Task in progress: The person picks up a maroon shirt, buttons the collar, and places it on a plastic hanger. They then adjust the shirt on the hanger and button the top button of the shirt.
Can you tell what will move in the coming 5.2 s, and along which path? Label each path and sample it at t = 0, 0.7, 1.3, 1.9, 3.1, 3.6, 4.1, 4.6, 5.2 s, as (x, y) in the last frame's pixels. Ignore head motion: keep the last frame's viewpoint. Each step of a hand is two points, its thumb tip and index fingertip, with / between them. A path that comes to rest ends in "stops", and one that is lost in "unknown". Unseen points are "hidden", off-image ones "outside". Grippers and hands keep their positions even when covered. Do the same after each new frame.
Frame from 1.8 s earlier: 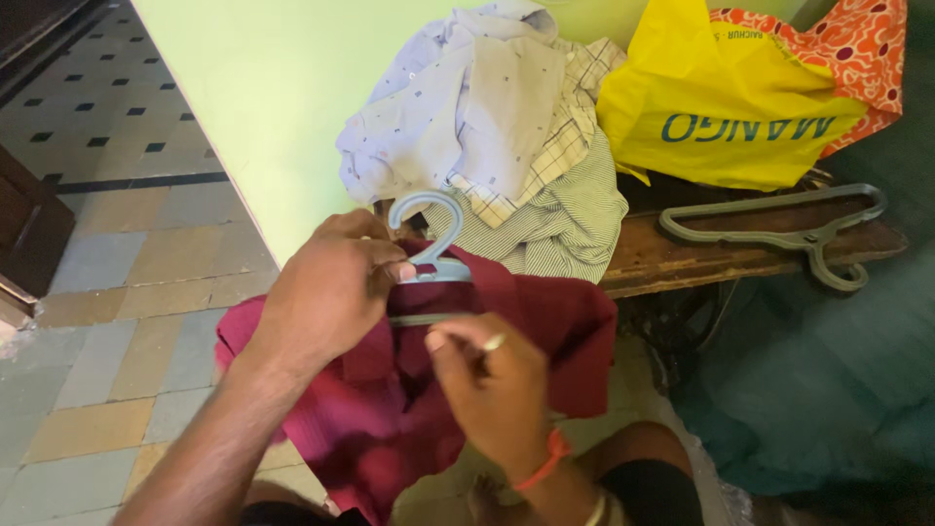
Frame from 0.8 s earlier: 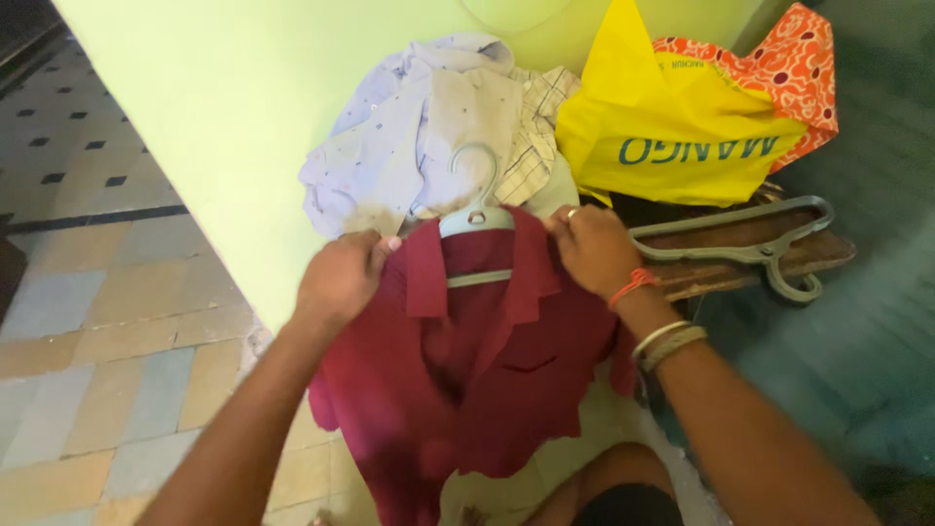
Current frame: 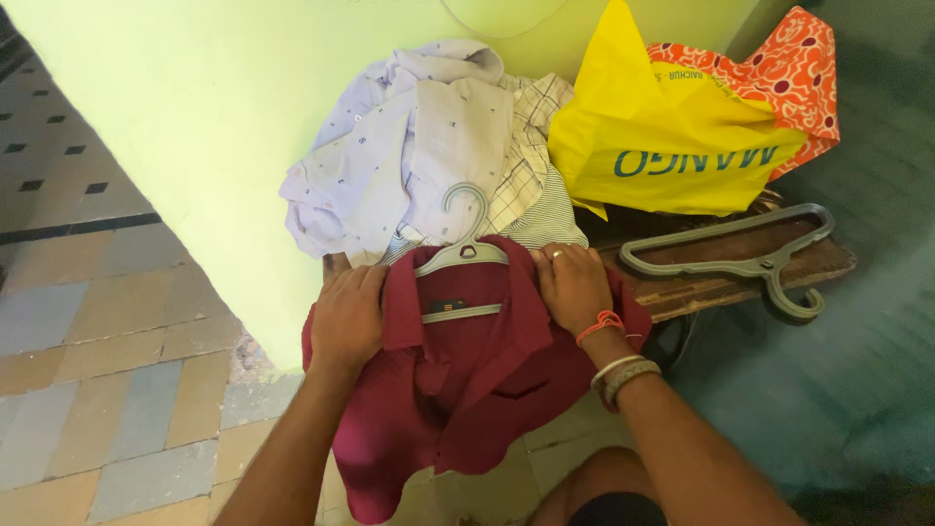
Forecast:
maroon collared shirt: (456, 373) (458, 374) (453, 379) (456, 374) (463, 379) (460, 380) (457, 380) (487, 372) (464, 372)
left hand: (382, 289)/(386, 270) (380, 300)/(387, 270) (378, 298)/(384, 266) (391, 283)/(379, 256) (429, 350)/(451, 341) (451, 330)/(471, 304) (457, 318)/(459, 300) (509, 371)/(483, 343) (443, 327)/(422, 306)
right hand: (536, 253)/(544, 264) (535, 255)/(541, 261) (529, 284)/(523, 253) (524, 281)/(521, 259) stops

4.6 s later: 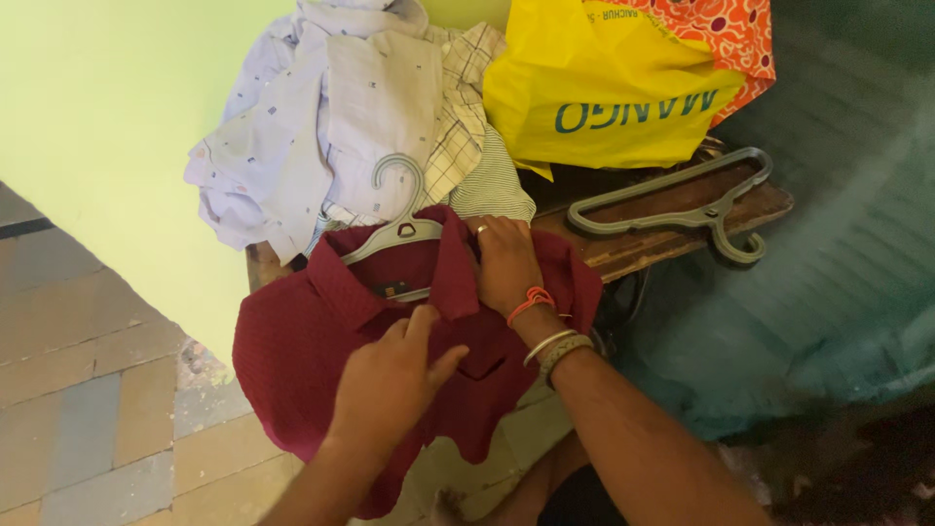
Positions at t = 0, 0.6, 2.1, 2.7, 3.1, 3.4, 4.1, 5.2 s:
maroon collared shirt: (438, 351) (414, 354) stops
left hand: (459, 348)/(429, 323) (385, 311)/(358, 292) (336, 266)/(329, 237) (327, 260)/(333, 231) (440, 305)/(413, 284) (453, 322)/(415, 289) (402, 293)/(417, 279) (407, 279)/(409, 266)
right hand: (466, 247)/(465, 224) (464, 247)/(466, 225) (476, 246)/(485, 221) (462, 262)/(465, 233) (469, 265)/(446, 250) (464, 267)/(440, 251) (451, 259)/(445, 225) (410, 229)/(418, 204)

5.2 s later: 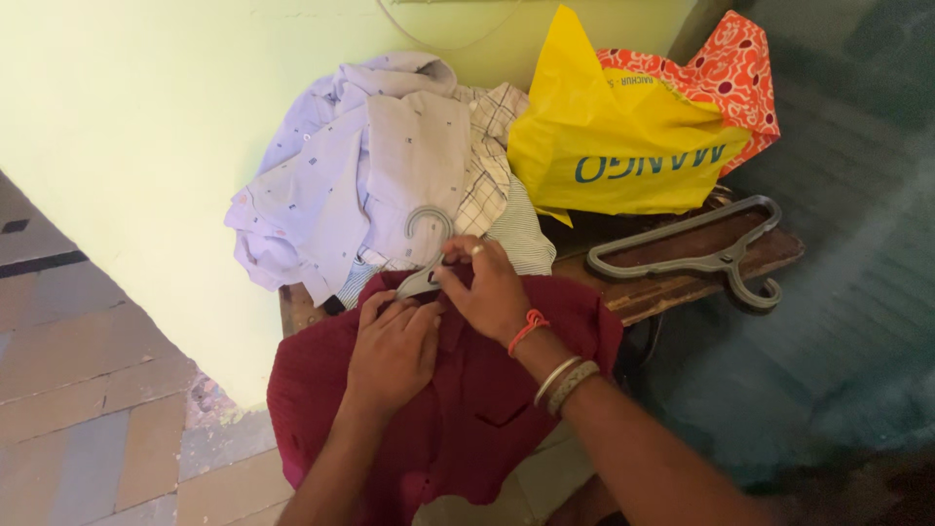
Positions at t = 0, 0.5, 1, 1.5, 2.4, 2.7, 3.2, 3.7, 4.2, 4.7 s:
left hand: (436, 320)/(438, 308) (412, 303)/(401, 273) (397, 298)/(390, 273) (394, 302)/(384, 277) (358, 309)/(355, 309) (352, 318)/(343, 312) (269, 379)/(239, 392) (169, 399)/(154, 396) (396, 335)/(377, 302) (411, 298)/(401, 270)
right hand: (439, 272)/(447, 249) (439, 296)/(440, 273) (450, 290)/(458, 258) (468, 295)/(474, 267) (468, 288)/(489, 268) stops

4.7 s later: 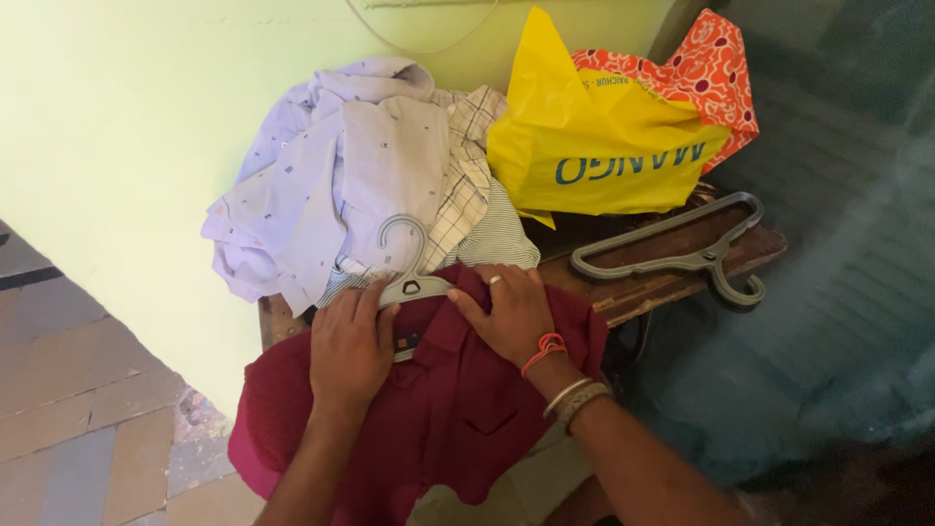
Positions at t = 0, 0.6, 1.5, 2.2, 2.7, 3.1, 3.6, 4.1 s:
grey plastic hanger: (412, 289) (391, 286) stops
left hand: (395, 305)/(384, 278) (366, 302)/(354, 278) stops
right hand: (455, 293)/(477, 274) (506, 276)/(511, 272) (504, 269)/(513, 258) (440, 345)/(426, 328) (443, 328)/(438, 306) (499, 278)/(502, 265) (542, 262)/(537, 259) (505, 266)/(511, 269)

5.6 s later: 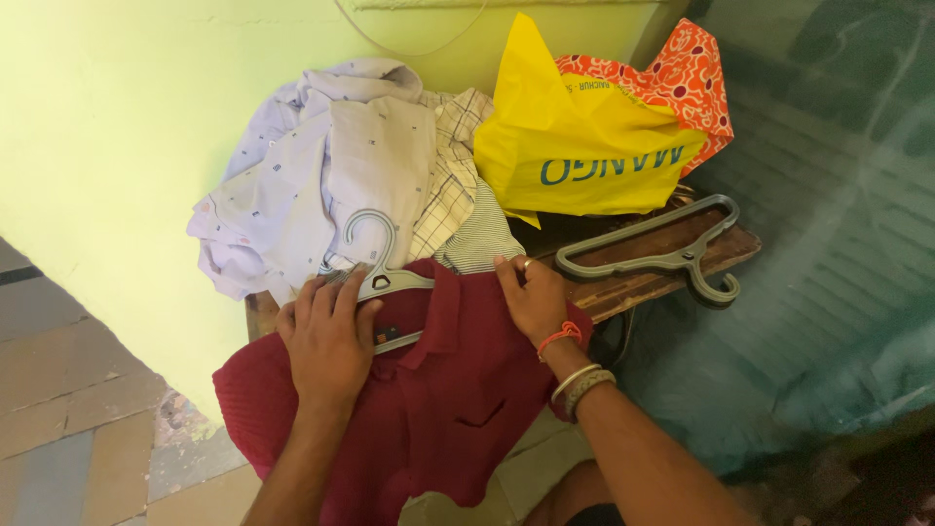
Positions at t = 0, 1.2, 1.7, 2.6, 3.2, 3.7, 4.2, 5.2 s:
left hand: (373, 302)/(359, 269) (366, 299)/(356, 271) (377, 303)/(374, 275) (367, 300)/(362, 290) (354, 295)/(351, 287) (382, 378)/(394, 356) (397, 329)/(396, 329) (410, 338)/(404, 327)

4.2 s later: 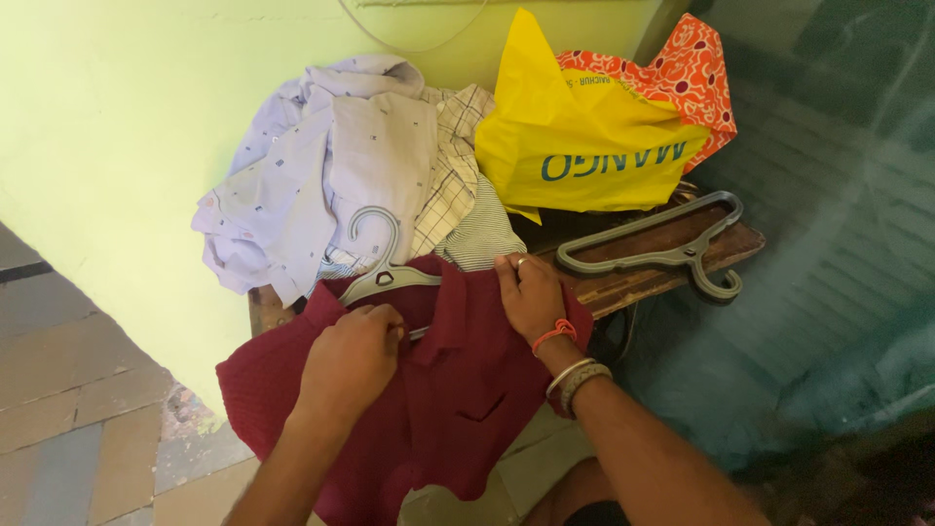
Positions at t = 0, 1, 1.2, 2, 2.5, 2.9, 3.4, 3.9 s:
left hand: (396, 326)/(395, 326) (409, 335)/(403, 324) (409, 342)/(401, 327) (402, 343)/(402, 325) (384, 327)/(383, 312) (420, 460)/(391, 429) (472, 485)/(449, 446) (439, 447)/(417, 433)
right hand: (499, 258)/(504, 268) (499, 257)/(504, 268) (498, 257)/(503, 267) (394, 389)/(426, 377) (399, 362)/(427, 366) stops

